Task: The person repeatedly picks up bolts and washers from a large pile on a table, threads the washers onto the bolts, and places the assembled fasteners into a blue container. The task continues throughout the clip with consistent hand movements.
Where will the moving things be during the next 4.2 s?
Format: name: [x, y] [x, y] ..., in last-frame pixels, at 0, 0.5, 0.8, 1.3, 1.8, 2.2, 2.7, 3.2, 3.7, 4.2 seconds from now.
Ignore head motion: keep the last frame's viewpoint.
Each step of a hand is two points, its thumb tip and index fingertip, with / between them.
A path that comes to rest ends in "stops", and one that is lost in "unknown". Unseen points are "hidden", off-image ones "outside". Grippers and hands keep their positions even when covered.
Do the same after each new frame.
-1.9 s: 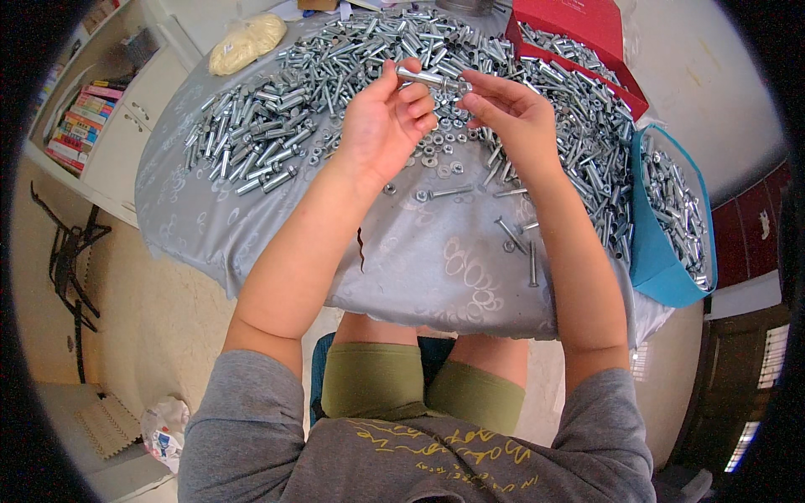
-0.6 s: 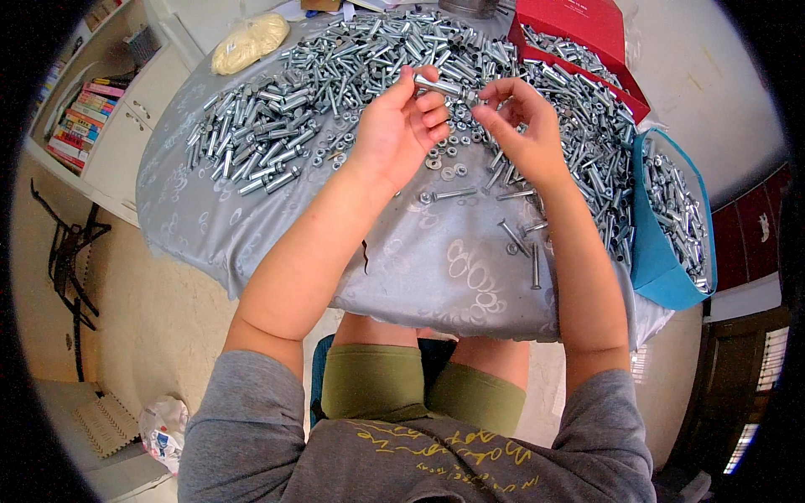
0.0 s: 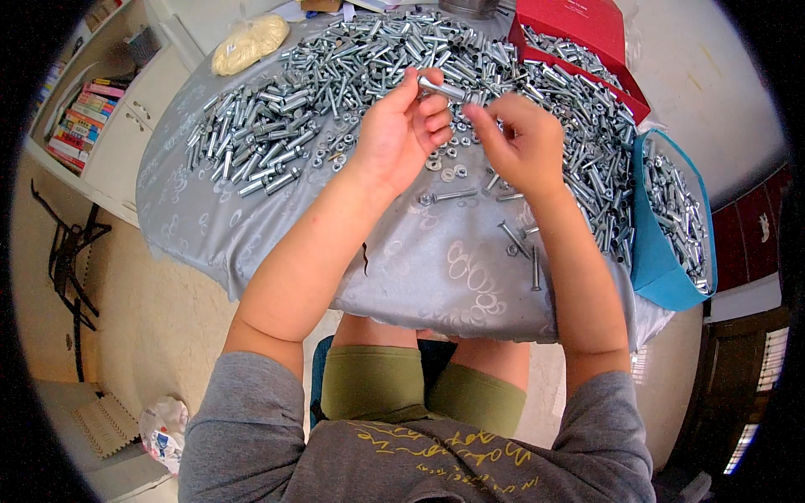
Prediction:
small hex nut: [473, 101] [480, 109] [486, 116] hidden hidden hidden hidden hidden hidden hidden
left hand: [408, 69]/[439, 77] [418, 69]/[449, 86] [425, 71]/[453, 92] [415, 69]/[444, 84] [415, 70]/[453, 88] [401, 72]/[427, 85] [407, 79]/[421, 89] [413, 82]/[426, 90] [416, 83]/[429, 91] [428, 90]/[441, 97]
right hand: [472, 107]/[490, 124] [472, 110]/[487, 120] [478, 107]/[493, 113] [469, 112]/[481, 120] [587, 86]/[562, 85] [622, 81]/[599, 76] [605, 102]/[612, 105] [589, 123]/[602, 109] [586, 118]/[595, 112] [598, 108]/[607, 108]

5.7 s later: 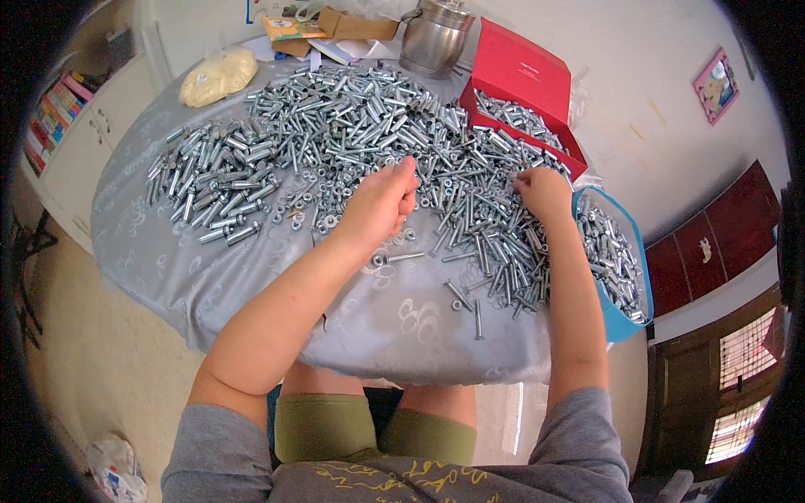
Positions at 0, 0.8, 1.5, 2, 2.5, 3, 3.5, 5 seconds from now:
long steel bolt: hidden [487, 210] [478, 213] [447, 221] [380, 184] [375, 161] [400, 164] [442, 194]
steel sleeve tube: hidden [451, 223] [449, 223] [444, 223] [380, 184] [376, 161] [400, 164] [444, 196]
left hand: [409, 156]/[404, 195] [453, 235]/[442, 236] [450, 235]/[442, 239] [451, 233]/[436, 237] [376, 147]/[380, 177] [356, 139]/[379, 150] [381, 147]/[398, 153] [415, 173]/[435, 187]
right hand: [519, 187]/[526, 179] [510, 201]/[506, 185] [504, 203]/[500, 187] [461, 228]/[445, 200] [516, 193]/[507, 191] [509, 194]/[508, 197] [450, 224]/[450, 217] [464, 205]/[452, 191]

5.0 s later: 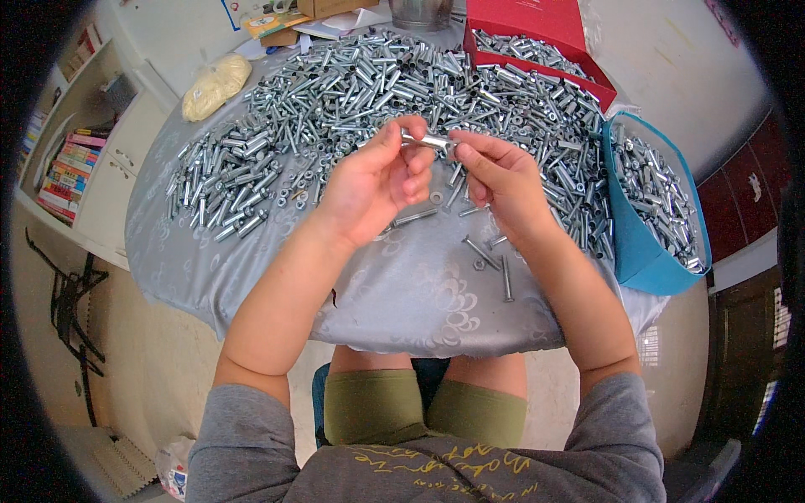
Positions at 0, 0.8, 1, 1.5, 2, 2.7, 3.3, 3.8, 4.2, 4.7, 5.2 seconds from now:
long steel bolt: [429, 141] [433, 148] [432, 148] [432, 153] [374, 120] [378, 119] [378, 117] [386, 122] [402, 133] [410, 132] [410, 133]
steel sleeve tube: [431, 142] [434, 148] [433, 148] [437, 154] [377, 120] [380, 118] [380, 116] [388, 122] [405, 134] [414, 132] [414, 134]
left hand: [393, 124]/[418, 134] [399, 125]/[419, 137] [396, 125]/[418, 137] [405, 131]/[425, 146] [345, 109]/[363, 110] [347, 108]/[369, 110] [349, 108]/[369, 109] [356, 111]/[378, 113] [373, 116]/[397, 123] stops
right hand: [464, 149]/[451, 137] [468, 148]/[450, 144] [465, 151]/[446, 145] [468, 144]/[448, 158] [431, 180]/[430, 169] [439, 194]/[441, 185] [411, 182]/[415, 179] [415, 180]/[418, 177] [457, 144]/[452, 152] [454, 140]/[445, 141] [454, 143]/[446, 140]

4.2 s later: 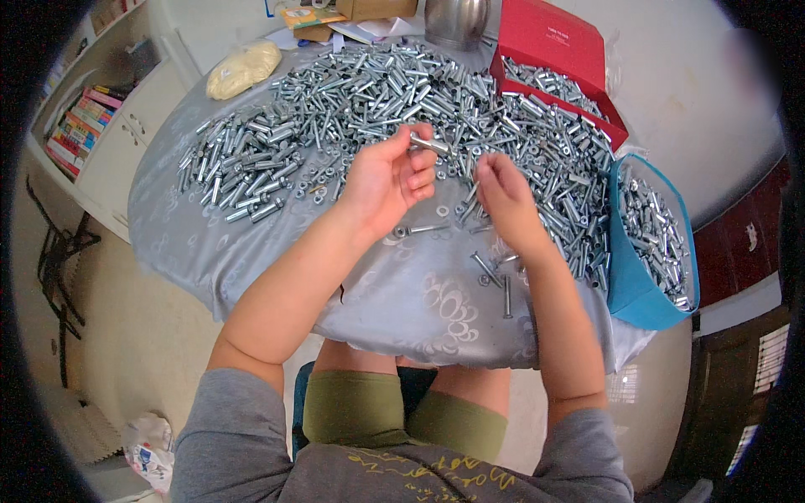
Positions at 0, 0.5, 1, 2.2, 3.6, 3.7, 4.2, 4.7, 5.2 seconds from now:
long steel bolt: [431, 145] [441, 146] [441, 147] [447, 157] [412, 142] [412, 142] [437, 150] stops
steel sleeve tube: [434, 146] [444, 146] [444, 148] [451, 158] [414, 142] [414, 142] [440, 150] stops
small hex nut: hidden hidden hidden hidden [447, 213] [447, 213] [465, 161] stops
left hand: [406, 125]/[428, 134] [411, 126]/[433, 137] [410, 129]/[433, 138] [419, 136]/[437, 146] [386, 126]/[404, 129] [386, 126]/[404, 129] [410, 129]/[431, 139] stops
right hand: [479, 163]/[472, 170] [479, 159]/[469, 159] [478, 161]/[470, 158] [487, 154]/[460, 167] [453, 220]/[456, 212] [453, 220]/[455, 211] [467, 167]/[464, 164] [475, 163]/[459, 157] [465, 170]/[454, 160]

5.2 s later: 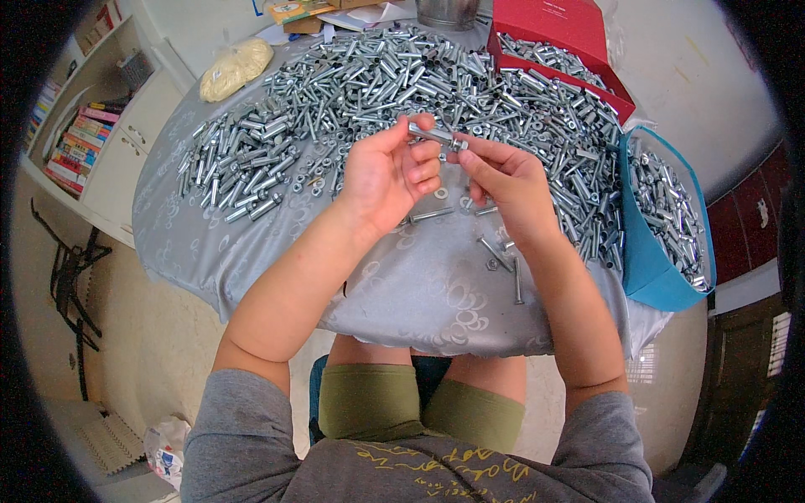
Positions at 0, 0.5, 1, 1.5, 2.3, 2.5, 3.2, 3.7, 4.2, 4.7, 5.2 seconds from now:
long steel bolt: [435, 136] [437, 137] [444, 146] [455, 147] [457, 147] [463, 153] hidden hidden hidden hidden hidden
steel sleeve tube: [438, 136] [439, 137] [447, 146] [456, 147] [457, 147] [463, 153] hidden hidden hidden hidden hidden
small hex nut: [462, 146] [464, 147] [468, 155] [478, 155] [478, 153] hidden hidden hidden hidden hidden hidden
left hand: [406, 115]/[424, 126] [409, 117]/[431, 123] [415, 119]/[424, 138] [419, 116]/[428, 145] [420, 114]/[427, 145] [427, 117]/[431, 152] [402, 113]/[428, 128] [403, 115]/[421, 126] [421, 136]/[416, 134] [429, 142]/[423, 139] [427, 139]/[421, 139]
right hand: [465, 152]/[453, 142] [472, 152]/[477, 150] [466, 164]/[475, 180] [470, 165]/[481, 171] [474, 163]/[482, 153] [470, 167]/[476, 166] [688, 160]/[654, 126] [509, 145]/[515, 143] [531, 156]/[533, 146] [532, 152]/[535, 144] [535, 151]/[558, 134]

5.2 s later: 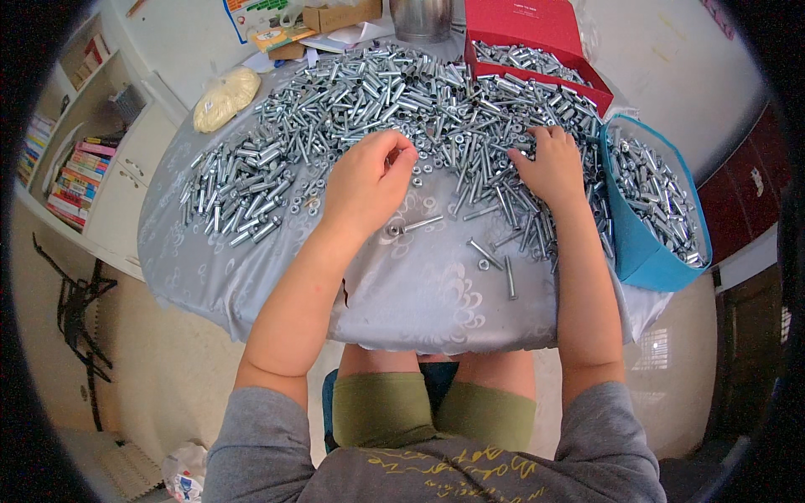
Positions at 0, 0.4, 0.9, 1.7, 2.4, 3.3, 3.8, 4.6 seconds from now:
steel sleeve tube: hidden hidden hidden [474, 98] [441, 179] [408, 156] [432, 177] [448, 179]
long steel bolt: hidden hidden hidden hidden hidden hidden [478, 140] [468, 166]
left hand: [409, 153]/[405, 154] [413, 160]/[406, 160] [419, 163]/[412, 163] [435, 175]/[424, 174] [463, 194]/[434, 162] [405, 135]/[415, 147] [425, 154]/[442, 188] [442, 166]/[451, 191]
right hand: [517, 152]/[537, 133] [522, 145]/[533, 127] [538, 96]/[537, 87] [475, 103]/[477, 98] [451, 193]/[458, 176] [560, 180]/[560, 177] [501, 130]/[489, 128] [483, 150]/[468, 153]

